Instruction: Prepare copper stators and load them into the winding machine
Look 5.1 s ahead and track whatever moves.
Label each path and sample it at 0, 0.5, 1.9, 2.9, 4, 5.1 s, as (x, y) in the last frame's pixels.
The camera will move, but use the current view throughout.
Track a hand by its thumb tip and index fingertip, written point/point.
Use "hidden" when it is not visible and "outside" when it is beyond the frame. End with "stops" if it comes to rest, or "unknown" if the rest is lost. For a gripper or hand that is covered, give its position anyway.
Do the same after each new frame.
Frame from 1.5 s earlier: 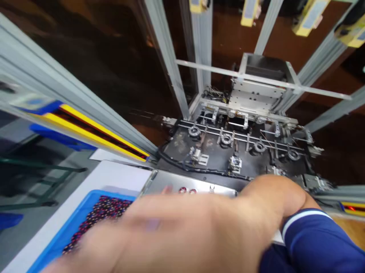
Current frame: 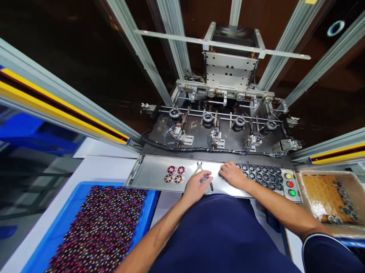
unwound black and silver stator core: (222, 172) (201, 168) (208, 112) (207, 117) stops
left hand: (214, 177)/(213, 174) (195, 167)/(201, 155) (141, 143)/(183, 135) (160, 173)/(149, 167) unknown
right hand: (220, 177)/(220, 174) (200, 177)/(198, 168) (209, 112)/(210, 121) (206, 121)/(205, 119) (242, 179)/(233, 176) (202, 176)/(197, 168)

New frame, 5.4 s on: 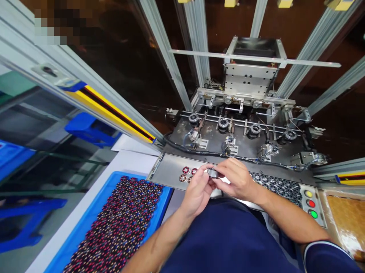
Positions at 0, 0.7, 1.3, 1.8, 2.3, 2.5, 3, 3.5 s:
unwound black and silver stator core: (213, 173) (220, 183) (255, 130) stops
unwound black and silver stator core: hidden hidden (251, 183) (251, 183) (251, 183) (251, 183) (245, 186) (236, 176)
left hand: (208, 172)/(213, 167) (219, 186)/(222, 172) (218, 174)/(217, 172) (219, 177)/(217, 176) (230, 185)/(232, 181) (241, 192)/(247, 186) (242, 194)/(245, 190) (236, 181)/(236, 175)
right hand: (216, 179)/(210, 174) (230, 185)/(227, 191) (254, 130)/(252, 128) (253, 131)/(251, 128) unknown

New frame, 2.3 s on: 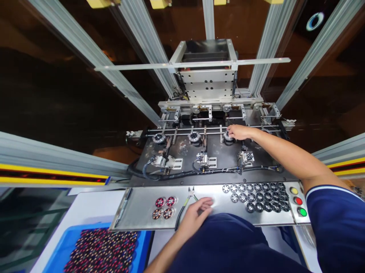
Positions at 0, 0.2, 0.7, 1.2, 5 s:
unwound black and silver stator core: (234, 198) (234, 198) (230, 201) (212, 200) (264, 135)
left hand: (211, 208)/(213, 201) (225, 212)/(231, 202) (228, 211)/(231, 204) (213, 206)/(213, 197) unknown

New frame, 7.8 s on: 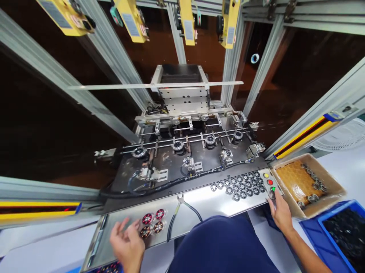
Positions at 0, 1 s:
right hand: (268, 200)/(274, 189) (268, 187)/(270, 178)

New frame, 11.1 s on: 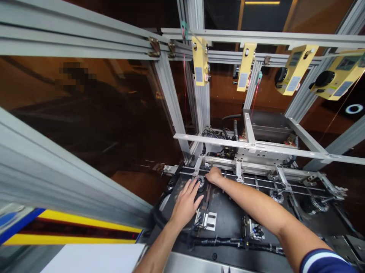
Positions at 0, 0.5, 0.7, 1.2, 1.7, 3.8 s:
left hand: (200, 195)/(200, 183) (196, 197)/(200, 184) (194, 198)/(199, 184) (199, 204)/(196, 189) (238, 208)/(240, 191) (277, 216)/(276, 197)
right hand: (202, 175)/(205, 172) (197, 180)/(200, 177) (222, 197)/(224, 195) (236, 199)/(236, 196) unknown

